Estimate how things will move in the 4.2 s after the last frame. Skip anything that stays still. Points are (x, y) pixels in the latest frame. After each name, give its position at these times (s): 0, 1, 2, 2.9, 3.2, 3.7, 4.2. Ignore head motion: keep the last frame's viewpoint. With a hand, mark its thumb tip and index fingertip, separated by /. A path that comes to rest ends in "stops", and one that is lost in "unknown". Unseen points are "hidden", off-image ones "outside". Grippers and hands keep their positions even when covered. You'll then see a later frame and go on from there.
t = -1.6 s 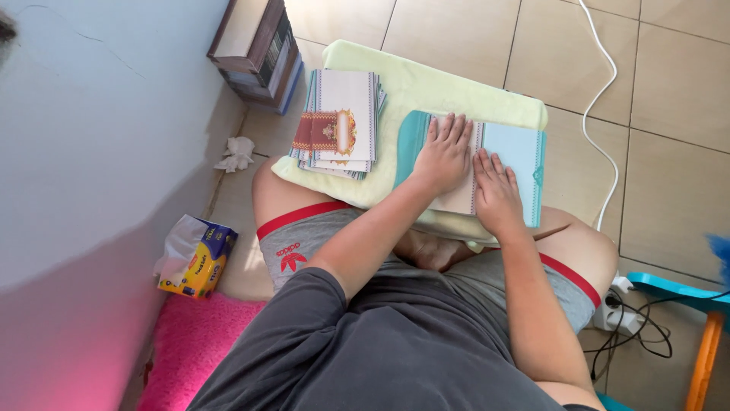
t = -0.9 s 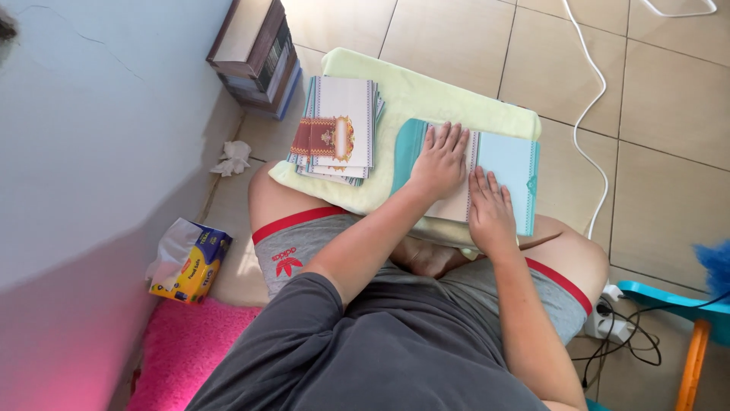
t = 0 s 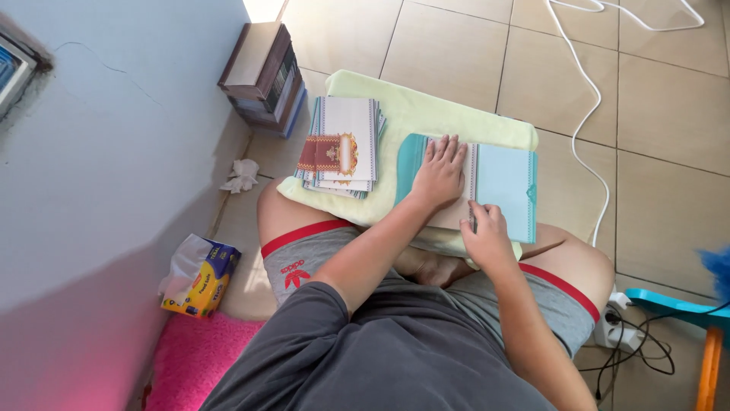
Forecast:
white and teal invitation card with maroon ornament: (449, 183) (471, 164) (447, 181) stops
left hand: (458, 171)/(463, 146) (443, 144)/(433, 132) (461, 178)/(465, 151) (456, 184)/(460, 155) (452, 181)/(457, 154) (453, 181)/(458, 158) (451, 175)/(462, 150)
right hand: (461, 222)/(469, 204) (494, 203)/(509, 185) (474, 212)/(468, 205) (477, 176)/(463, 150) (476, 204)/(466, 174) (478, 191)/(466, 161) (450, 216)/(470, 192)

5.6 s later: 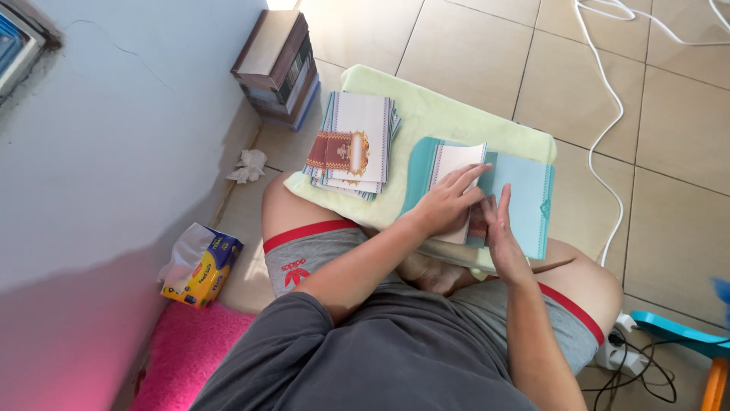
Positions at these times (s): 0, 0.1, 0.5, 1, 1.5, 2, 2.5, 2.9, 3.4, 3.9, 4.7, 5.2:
white and teal invitation card with maroon ornament: (459, 193) (457, 196) (460, 189) (459, 182) (456, 183) (452, 185) (455, 187) (454, 190) (445, 190) (423, 125) (357, 134) (357, 134)
left hand: (473, 196)/(479, 196) (471, 199)/(481, 194) (470, 195)/(481, 168) (472, 189)/(484, 165) (466, 182)/(475, 157) (466, 182)/(472, 156) (467, 184)/(474, 157) (484, 218)/(492, 188) (459, 250)/(475, 213) (390, 151)/(392, 136) (454, 193)/(466, 171) (472, 208)/(485, 182)
right hand: (499, 214)/(497, 185) (489, 221)/(501, 188) (470, 226)/(474, 197) (483, 214)/(482, 186) (479, 213)/(476, 186) (477, 211)/(475, 184) (482, 185)/(482, 160) (500, 212)/(499, 188) (501, 207)/(497, 189) (496, 207)/(499, 193) (489, 215)/(494, 199) (506, 217)/(541, 212)

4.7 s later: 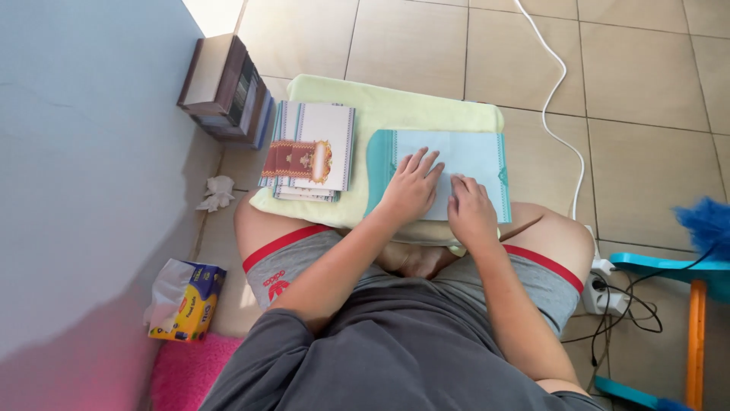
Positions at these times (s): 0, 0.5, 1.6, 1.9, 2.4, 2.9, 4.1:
white and teal invitation card with maroon ornament: (439, 176) (434, 174) (417, 174) stops
left hand: (418, 184)/(424, 160) (437, 195)/(446, 167) (411, 167)/(418, 133) (435, 172)/(447, 146) (428, 171)/(432, 145) (431, 173)/(433, 144) (434, 163)/(440, 143)
right hand: (454, 199)/(458, 182) (473, 197)/(506, 186) (445, 205)/(445, 181) (450, 206)/(444, 180) (451, 199)/(441, 171) (453, 167)/(444, 141) (451, 187)/(449, 159)

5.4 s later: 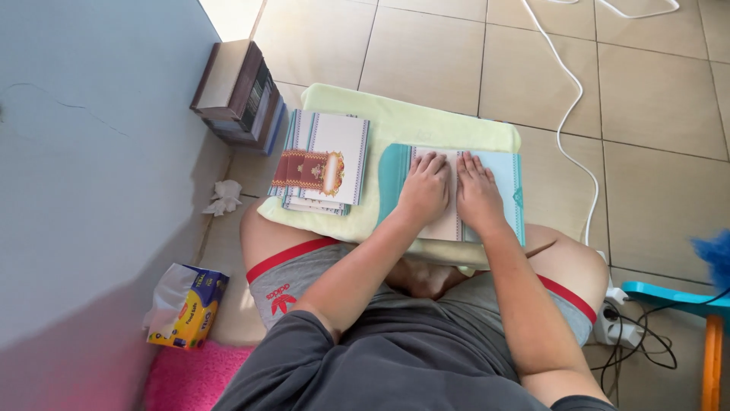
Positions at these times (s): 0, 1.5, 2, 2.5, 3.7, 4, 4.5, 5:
white and teal invitation card with maroon ornament: (436, 193) (456, 218) (440, 191) (429, 195) stops
left hand: (445, 181)/(448, 164) (456, 197)/(463, 181) (439, 189)/(445, 161) (441, 195)/(448, 168) (446, 187)/(445, 171) (442, 188)/(445, 174) stops
right hand: (460, 184)/(459, 160) (496, 199)/(497, 198) (478, 206)/(483, 189) (462, 219)/(453, 213) (463, 226)/(452, 197) (462, 187)/(450, 159) (462, 224)/(451, 196) (460, 207)/(450, 180)

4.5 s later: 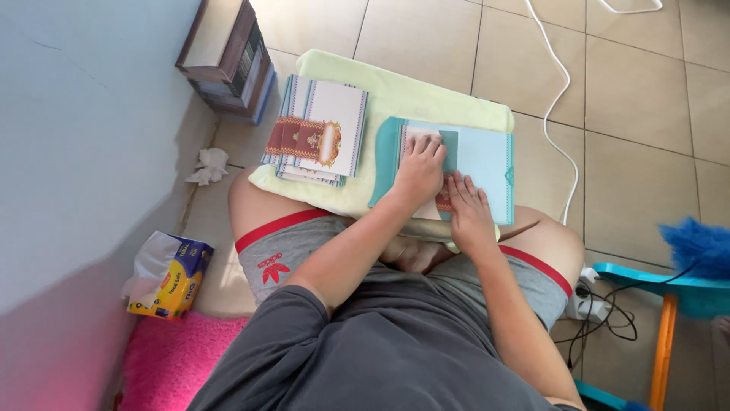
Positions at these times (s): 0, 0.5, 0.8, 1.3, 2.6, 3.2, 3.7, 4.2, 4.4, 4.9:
left hand: (436, 164)/(442, 150) (435, 168)/(441, 154) (437, 165)/(441, 152) (437, 157)/(451, 134) (439, 165)/(446, 141) (438, 163)/(441, 138) (439, 166)/(440, 139) (443, 170)/(446, 142) stops
right hand: (456, 205)/(448, 177) (455, 189)/(447, 161) (452, 195)/(448, 170) (443, 200)/(462, 167) (444, 197)/(453, 172) (447, 203)/(447, 176) (448, 161)/(445, 137) (452, 177)/(449, 153) (453, 145)/(451, 122) (450, 196)/(455, 169)

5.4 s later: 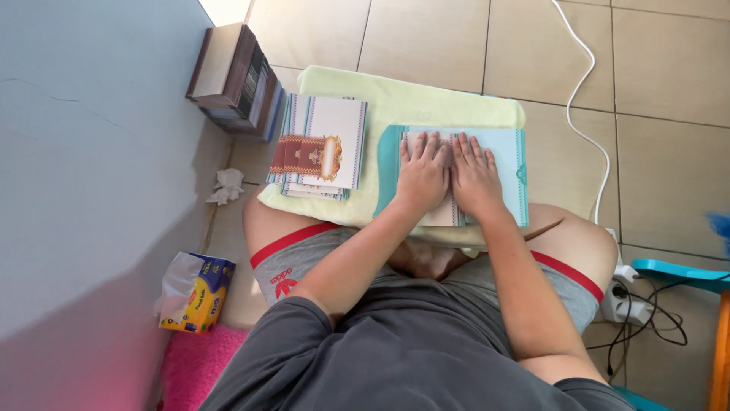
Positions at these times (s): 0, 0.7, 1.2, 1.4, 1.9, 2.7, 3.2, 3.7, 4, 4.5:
white and teal invitation card with maroon ornament: (435, 178) (433, 183) (432, 184) (430, 185) (429, 186) (419, 200) (341, 131) (321, 145) stops
left hand: (446, 168)/(448, 145) (447, 174)/(448, 150) (448, 177)/(453, 149) (446, 174)/(448, 147) (445, 177)/(448, 149) (445, 232)/(462, 195) (329, 151)/(312, 125) (422, 162)/(424, 141) (460, 187)/(464, 155) (456, 188)/(461, 159)
right hand: (451, 170)/(453, 144) (453, 176)/(455, 150) (456, 172)/(457, 146) (454, 179)/(458, 152) (454, 176)/(453, 150) (482, 168)/(489, 136) (479, 171)/(487, 144) (479, 168)/(481, 147) (481, 169)/(481, 155) (485, 190)/(527, 178)

